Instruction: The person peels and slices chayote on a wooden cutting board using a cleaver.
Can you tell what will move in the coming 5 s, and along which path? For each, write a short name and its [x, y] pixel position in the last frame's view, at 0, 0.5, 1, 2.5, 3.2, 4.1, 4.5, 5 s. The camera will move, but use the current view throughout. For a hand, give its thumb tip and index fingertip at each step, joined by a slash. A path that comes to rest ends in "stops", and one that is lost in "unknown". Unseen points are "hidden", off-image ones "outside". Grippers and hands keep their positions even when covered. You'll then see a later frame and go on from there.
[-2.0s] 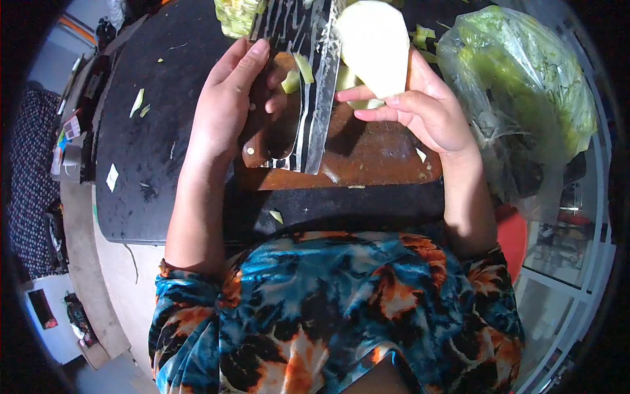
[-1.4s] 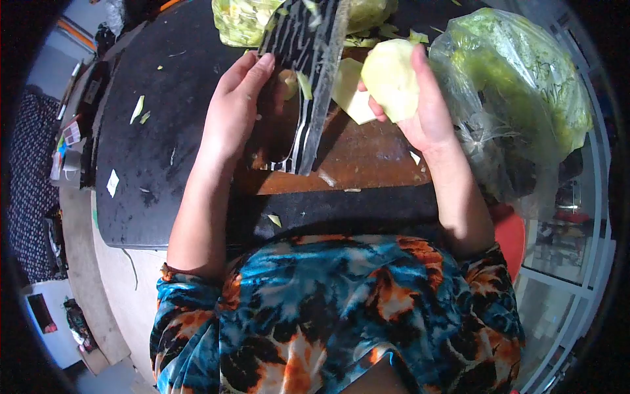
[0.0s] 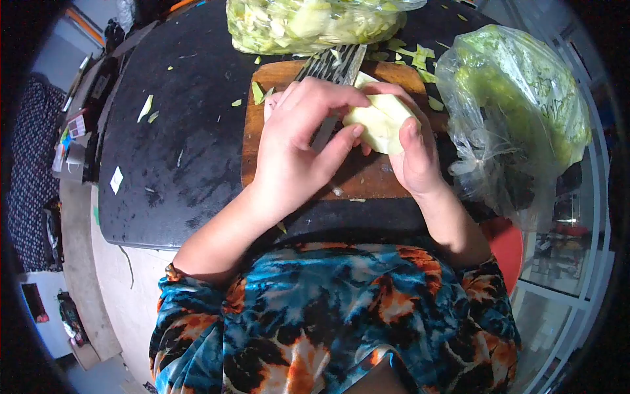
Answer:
striped cleaver with wooden handle: [333, 69] [332, 69] [331, 70] [339, 83] [327, 83] [347, 94] [358, 90] [369, 85]
peeled chayote half: [382, 122] [379, 125] [367, 135] [428, 102] [422, 106] [396, 113] [404, 121] [396, 129]
left hand: [361, 134]/[357, 109] [348, 132]/[351, 104] [347, 142]/[339, 108] [285, 112]/[278, 77] [268, 70]/[262, 52] [350, 105]/[359, 74] [380, 129]/[384, 89] [372, 133]/[380, 98]
right hand: [404, 117]/[366, 92] [413, 94]/[356, 98] [399, 95]/[349, 105] [455, 73]/[412, 67] [454, 64]/[398, 84] [416, 83]/[385, 73] [430, 76]/[382, 76] [417, 82]/[370, 88]

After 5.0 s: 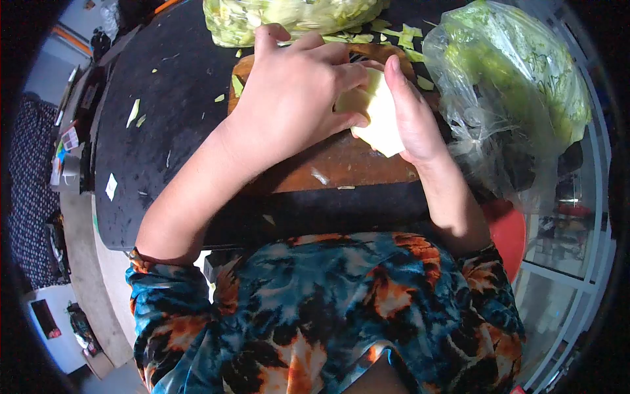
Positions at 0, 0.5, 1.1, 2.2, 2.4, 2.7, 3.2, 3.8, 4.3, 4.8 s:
striped cleaver with wooden handle: [344, 66] [356, 61] hidden [304, 94] [272, 75] [257, 94] [268, 102] [278, 103] [286, 103] [281, 110]
peeled chayote half: [377, 110] [370, 117] [372, 71] [409, 107] [424, 112] [422, 121] [417, 130] [428, 142] [426, 131] [425, 138]
left hand: [351, 117]/[356, 79] [346, 126]/[352, 96] [350, 95]/[349, 63] [264, 121]/[246, 101] [206, 119]/[185, 80] [154, 158]/[122, 105] [172, 144]/[142, 90] [185, 135]/[173, 72] [205, 110]/[200, 68] [198, 101]/[198, 62]
right hand: [396, 58]/[347, 69] [385, 63]/[347, 77] [385, 75]/[369, 34] [429, 121]/[400, 59] [440, 128]/[413, 66] [431, 141]/[397, 76] [426, 143]/[385, 93] [425, 141]/[400, 108] [425, 124]/[402, 99] [418, 146]/[398, 107]

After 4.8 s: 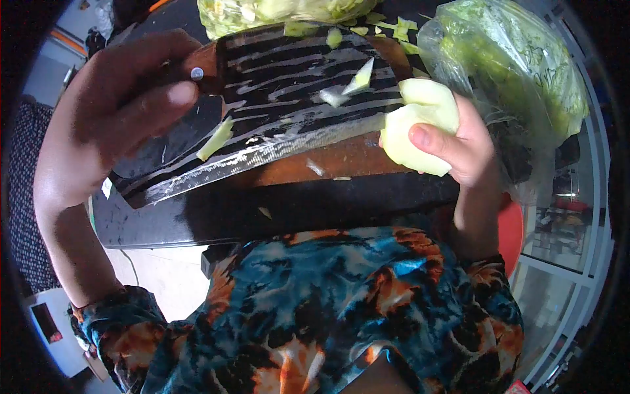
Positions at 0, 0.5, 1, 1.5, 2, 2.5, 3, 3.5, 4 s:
striped cleaver with wooden handle: [276, 98] [263, 49] [344, 54] [328, 101] [317, 103] [324, 90] [333, 92] [351, 83] [362, 86]
peeled chayote half: [420, 125] [439, 99] [472, 105] [481, 115] [466, 117] [462, 107] [460, 97] [465, 83] [428, 52]
left hand: [192, 89]/[192, 53] [137, 62]/[136, 20] [246, 114]/[239, 98] [249, 170]/[223, 125] [232, 174]/[201, 118] [244, 138]/[224, 107] [271, 144]/[257, 118] [298, 136]/[292, 100] [313, 84]/[322, 106]
right hand: [414, 133]/[393, 96] [451, 92]/[409, 70] [477, 113]/[465, 54] [469, 119]/[478, 62] [446, 121]/[443, 60] [452, 100]/[445, 48] [468, 74]/[453, 43] [489, 65]/[468, 30] [479, 29]/[427, 3]

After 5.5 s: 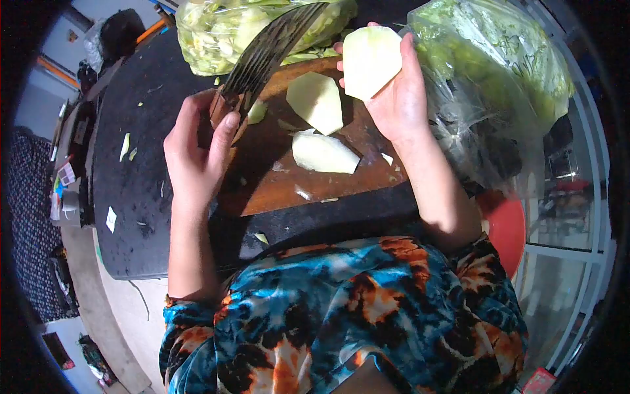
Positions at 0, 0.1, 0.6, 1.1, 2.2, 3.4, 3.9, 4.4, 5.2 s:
striped cleaver with wooden handle: [261, 61] [259, 57] [222, 68] [242, 172] [267, 102] [273, 104] [275, 107] [274, 118] [275, 116]
peeled chayote half: [371, 62] [372, 64] [347, 87] [208, 113] [200, 125] [217, 135] [229, 139] [245, 157] [224, 134]
left hand: [232, 115]/[218, 99] [226, 113]/[222, 100] [181, 96]/[206, 89] [220, 115]/[201, 83] [149, 123]/[197, 94] [161, 123]/[213, 101] [184, 119]/[219, 105] [215, 120]/[250, 119] [176, 118]/[217, 101]
right hand: [416, 36]/[366, 29] [422, 35]/[364, 27] [400, 45]/[325, 49] [226, 47]/[200, 70] [306, 122]/[296, 87] [314, 118]/[303, 104] [314, 115]/[301, 105] [309, 123]/[295, 112] [307, 130]/[296, 106]

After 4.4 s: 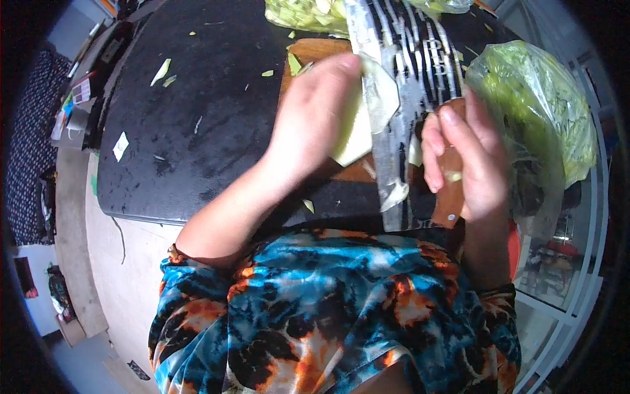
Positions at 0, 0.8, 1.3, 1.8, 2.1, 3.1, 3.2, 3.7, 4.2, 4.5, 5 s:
striped cleaver with wooden handle: [413, 89] [408, 87] [397, 92] [384, 93] [425, 75] [367, 21] [391, 32] [423, 60] [413, 62] [420, 66] [414, 76]
peeled chayote half: [356, 113] [338, 82] [346, 103] [327, 88] [331, 75] [467, 91] [474, 92] [491, 103] [492, 108] [489, 111] [483, 112]
left hand: [348, 62]/[370, 79] [298, 40]/[338, 46] [320, 51]/[364, 65] [302, 50]/[354, 47] [276, 38]/[328, 37] [322, 39]/[330, 44] [341, 47]/[346, 55] [356, 58]/[366, 69] [349, 53]/[358, 70] [365, 54]/[358, 74] [364, 75]/[368, 86]
right hand: [449, 108]/[432, 93] [439, 114]/[428, 88] [432, 116]/[419, 106] [414, 120]/[404, 112] [466, 100]/[468, 58] [492, 69]/[450, 52] [499, 73]/[458, 51] [509, 82]/[474, 57] [503, 85]/[467, 68] [485, 86]/[464, 74] [477, 88]/[461, 75]

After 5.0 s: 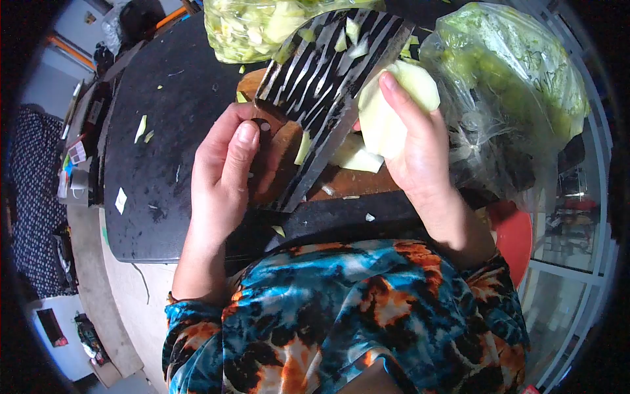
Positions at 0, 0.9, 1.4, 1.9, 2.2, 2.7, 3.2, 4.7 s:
striped cleaver with wooden handle: [317, 94] [276, 72] [256, 94] [219, 115] [222, 118] [240, 140] [218, 112] hidden
peeled chayote half: [396, 106] [416, 93] [388, 101] [407, 97] stops
pale chayote core piece: [357, 155] [357, 155] [357, 155] [330, 152] [309, 137] [289, 120] [267, 67] hidden
left hand: [250, 121]/[270, 122] [224, 116]/[233, 107] [229, 131]/[221, 119] [189, 111]/[193, 119] [192, 111]/[197, 121] [213, 119]/[218, 138] [187, 97]/[202, 118] unknown
right hand: [389, 79]/[376, 70] [408, 75]/[395, 58] [384, 116]/[384, 85] [347, 169]/[335, 147] [326, 152]/[312, 131] [306, 128]/[285, 112] [288, 62]/[287, 7] unknown

